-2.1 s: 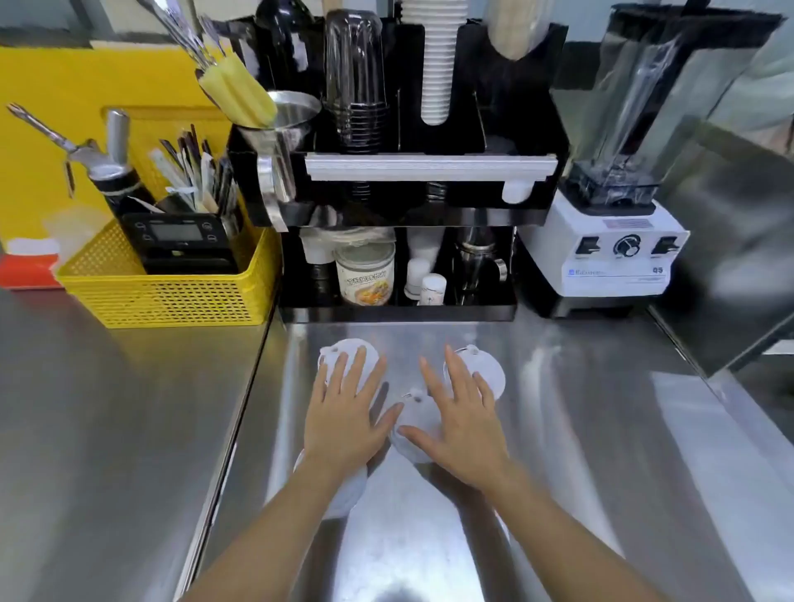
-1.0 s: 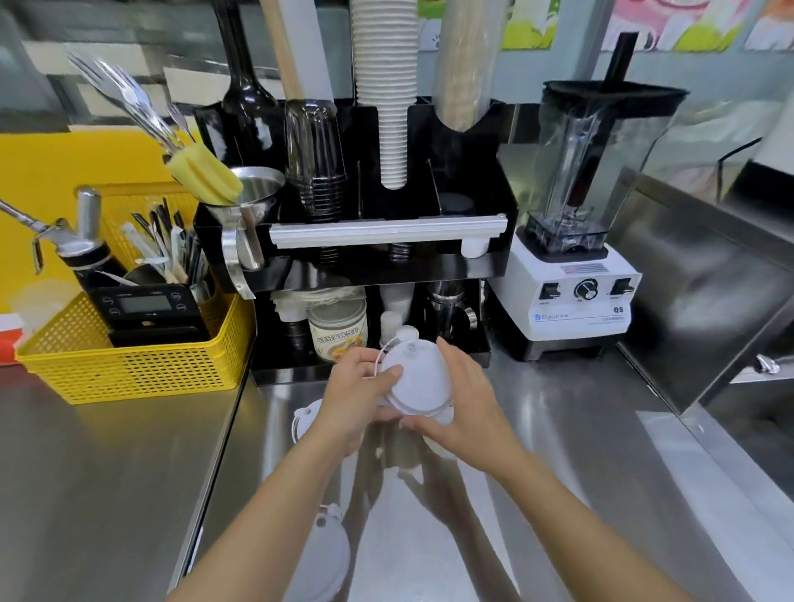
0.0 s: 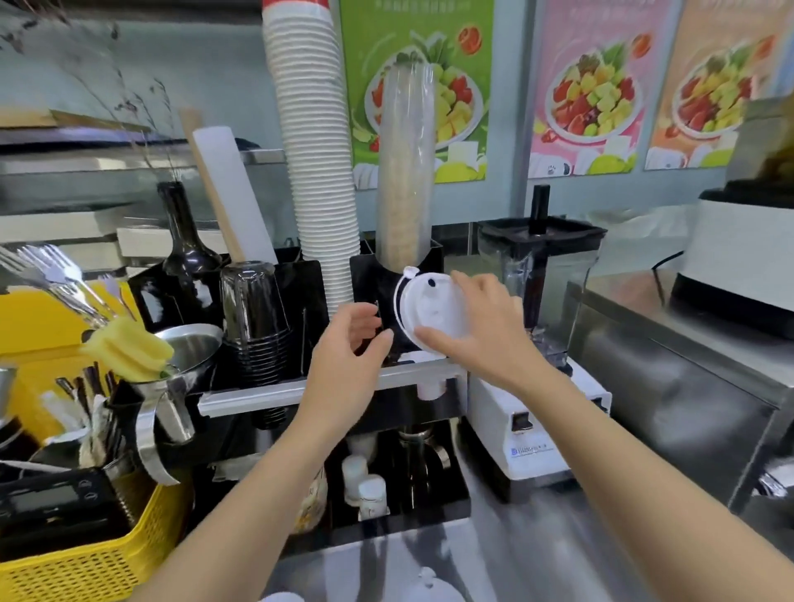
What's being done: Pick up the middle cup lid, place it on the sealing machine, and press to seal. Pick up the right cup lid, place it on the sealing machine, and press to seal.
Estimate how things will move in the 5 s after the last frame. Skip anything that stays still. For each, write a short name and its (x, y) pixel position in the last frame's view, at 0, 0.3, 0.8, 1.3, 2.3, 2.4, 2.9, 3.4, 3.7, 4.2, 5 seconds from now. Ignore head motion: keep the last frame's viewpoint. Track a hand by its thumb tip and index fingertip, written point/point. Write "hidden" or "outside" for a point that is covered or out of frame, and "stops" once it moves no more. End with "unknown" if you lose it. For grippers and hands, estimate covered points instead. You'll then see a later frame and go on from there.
white plastic cup lid: (431, 310) (416, 308) (412, 344) (414, 352) (415, 355) (416, 357) stops
white plastic cup lid: (432, 591) (432, 591) (432, 591) (432, 591) (432, 591) (432, 591) (432, 591) outside outside (423, 502) (423, 307)
left hand: (388, 326)/(382, 302) (393, 291)/(400, 268) (399, 337)/(403, 345) (398, 348)/(408, 356) (400, 340)/(407, 350) (400, 342)/(407, 355) (399, 366)/(396, 343) outside/(393, 562) outside/(403, 601) (406, 499)/(407, 488) (409, 292)/(398, 274)
right hand: (412, 328)/(441, 277) (392, 312)/(433, 302) (398, 342)/(429, 344) (410, 349)/(427, 347) (425, 356)/(416, 355) (423, 357)/(416, 360) (425, 341)/(436, 300) outside/(431, 541) outside/(426, 580) (408, 546)/(434, 450) (414, 326)/(427, 280)

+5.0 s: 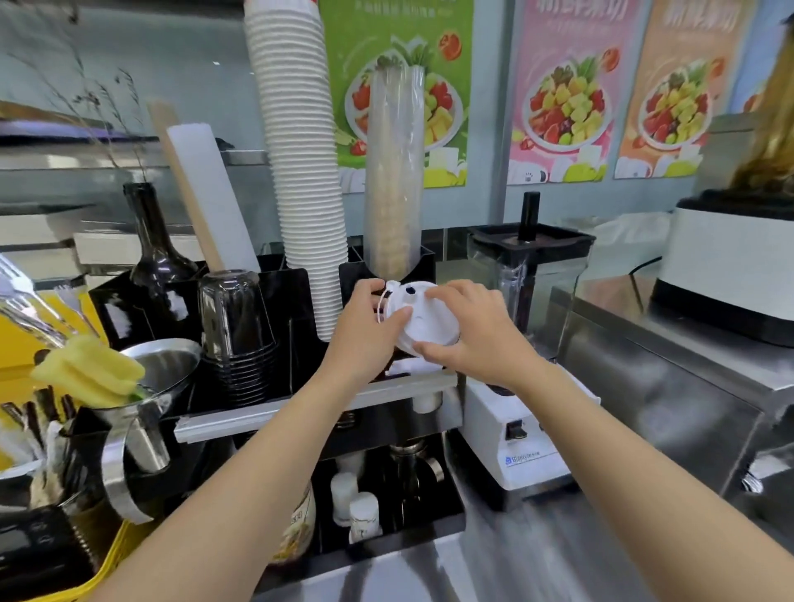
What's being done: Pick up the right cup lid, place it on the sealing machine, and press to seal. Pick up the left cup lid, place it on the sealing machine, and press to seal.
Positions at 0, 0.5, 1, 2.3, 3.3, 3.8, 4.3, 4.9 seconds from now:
white plastic cup lid: (421, 318) (412, 344) (411, 364) (407, 382) (407, 382) (407, 382) hidden hidden
white plastic cup lid: outside outside outside outside outside (326, 569) (413, 370) (411, 340)
left hand: (406, 302)/(393, 283) (399, 338)/(397, 326) (398, 353)/(395, 368) outside outside (340, 586)/(337, 534) (401, 379)/(386, 366) (401, 334)/(403, 317)
right hand: (412, 338)/(423, 289) (402, 356)/(409, 328) (416, 373)/(407, 364) outside outside outside/(348, 505) (399, 404)/(420, 334) (396, 345)/(413, 324)

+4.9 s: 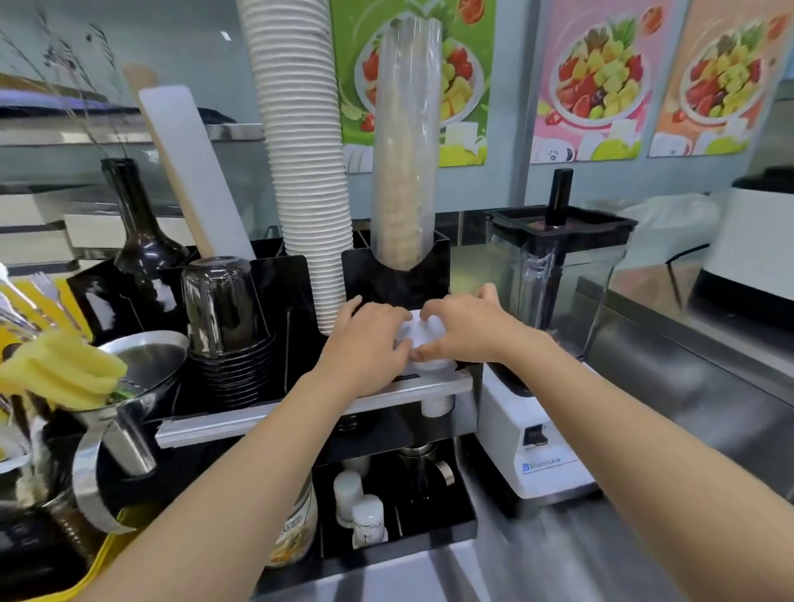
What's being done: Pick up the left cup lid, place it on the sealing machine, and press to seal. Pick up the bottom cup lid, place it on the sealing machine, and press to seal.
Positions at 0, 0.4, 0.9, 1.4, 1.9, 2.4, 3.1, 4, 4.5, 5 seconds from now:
white plastic cup lid: (421, 338) (421, 362) (421, 363) (425, 364) (425, 364) (425, 364) (425, 364) hidden hidden hidden
white plastic cup lid: outside outside outside outside outside outside (321, 516) (424, 341) (422, 357) (424, 367)
left hand: (409, 331)/(412, 311) (403, 351)/(398, 365) (417, 351)/(404, 367) (345, 460)/(336, 399) outside outside (316, 482)/(303, 460) (412, 338)/(413, 314) (411, 353)/(401, 360) (412, 349)/(402, 367)
right hand: (404, 343)/(423, 319) (431, 366)/(427, 354) (420, 369)/(421, 370) (366, 441)/(376, 388) outside/(265, 595) outside (325, 555)/(351, 466) (410, 354)/(418, 320) (427, 371)/(416, 353) (436, 375)/(430, 362)

